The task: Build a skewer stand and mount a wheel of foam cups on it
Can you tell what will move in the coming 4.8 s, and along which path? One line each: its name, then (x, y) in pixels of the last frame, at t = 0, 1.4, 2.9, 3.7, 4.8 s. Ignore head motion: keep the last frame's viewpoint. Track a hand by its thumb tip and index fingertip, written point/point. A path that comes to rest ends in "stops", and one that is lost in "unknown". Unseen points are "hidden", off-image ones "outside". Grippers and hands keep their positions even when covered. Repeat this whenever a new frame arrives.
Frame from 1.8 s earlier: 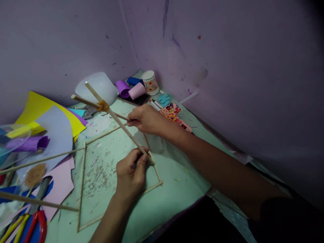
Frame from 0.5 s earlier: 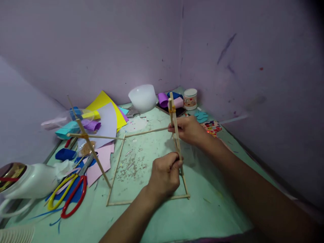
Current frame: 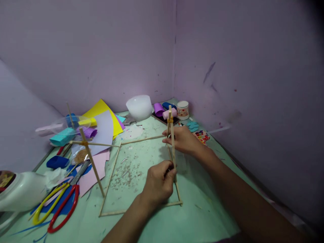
left hand: (174, 170)/(174, 176) (173, 173)/(177, 178) (165, 141)/(171, 141) (166, 141)/(172, 140) (161, 143)/(171, 140)
right hand: (164, 140)/(162, 137) (164, 132)/(163, 113) (163, 132)/(159, 114) stops

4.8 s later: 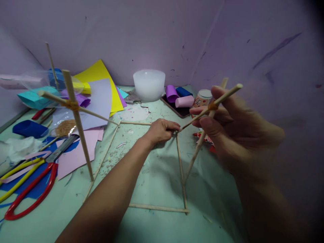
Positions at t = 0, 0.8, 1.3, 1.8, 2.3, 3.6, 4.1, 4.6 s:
wooden skewer stand: (144, 150) (144, 150) (142, 151) (144, 150) (143, 150) (144, 160) (146, 149) (142, 158)
right hand: (199, 122)/(216, 89) (199, 121)/(213, 89) (198, 121)/(211, 89) (198, 124)/(225, 81) (196, 125)/(193, 105) (192, 126)/(189, 114) unknown

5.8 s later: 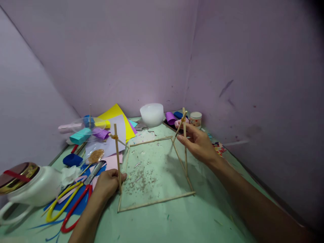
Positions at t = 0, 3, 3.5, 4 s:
wooden skewer stand: (153, 165) hidden (151, 155) (159, 156)
wheel of colored foam cups on a skewer axle: (133, 142) hidden (70, 88) (81, 71)

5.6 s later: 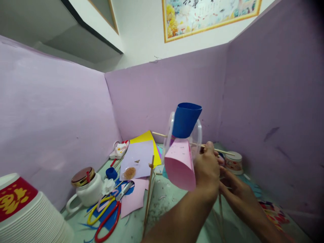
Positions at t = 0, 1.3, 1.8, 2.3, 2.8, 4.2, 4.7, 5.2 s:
wooden skewer stand: (185, 209) (184, 202) (185, 204) (183, 203) (181, 205) (182, 203) stops
wheel of colored foam cups on a skewer axle: hidden (165, 166) (164, 165) (167, 162) (162, 159) (161, 160) (164, 159) (176, 161)
right hand: (212, 178)/(209, 167) (208, 176)/(206, 166) (211, 176)/(209, 164) (212, 175)/(209, 166) (209, 174)/(207, 162) (206, 160)/(202, 156) (207, 160)/(202, 156) (204, 161)/(199, 156)

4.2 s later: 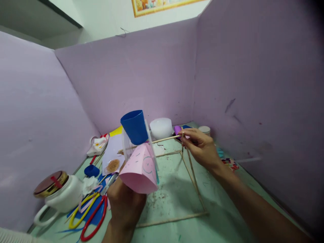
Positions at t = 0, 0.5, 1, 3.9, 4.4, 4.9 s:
wheel of colored foam cups on a skewer axle: (139, 146) (142, 145) (155, 144) hidden (153, 132) (153, 134)
left hand: (140, 175)/(139, 179) (143, 174)/(139, 182) (152, 171)/(156, 168) unknown
right hand: (181, 138)/(178, 135) (182, 137)/(178, 135) (180, 139)/(175, 135) (194, 186)/(196, 186) (194, 186)/(196, 185) (195, 185)/(194, 184)

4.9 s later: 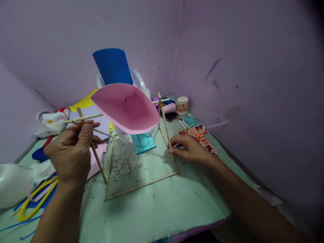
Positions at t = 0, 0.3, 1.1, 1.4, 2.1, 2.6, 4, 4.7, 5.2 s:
wooden skewer stand: (138, 154) (138, 154) (137, 154) (145, 147) (146, 145) (145, 145) (145, 145) (148, 143) (148, 143)
wheel of colored foam cups on a skewer axle: (124, 103) (124, 107) (110, 109) stops
floral patterned hot glue gun: (197, 136) (197, 136) (197, 136) (197, 136) (197, 136) (197, 136) (206, 139) (199, 138) (196, 141)
left hand: (93, 125)/(96, 124) (96, 130)/(94, 123) (171, 160)/(172, 156) (175, 153)/(173, 152) (174, 152)/(175, 153) (174, 151)/(173, 155) stops
right hand: (169, 151)/(169, 151) (169, 151)/(169, 151) (170, 151)/(172, 152) (174, 148)/(172, 151) (180, 165)/(173, 158) (179, 166)/(173, 157) (210, 148)/(207, 143) (204, 138)/(208, 147) unknown

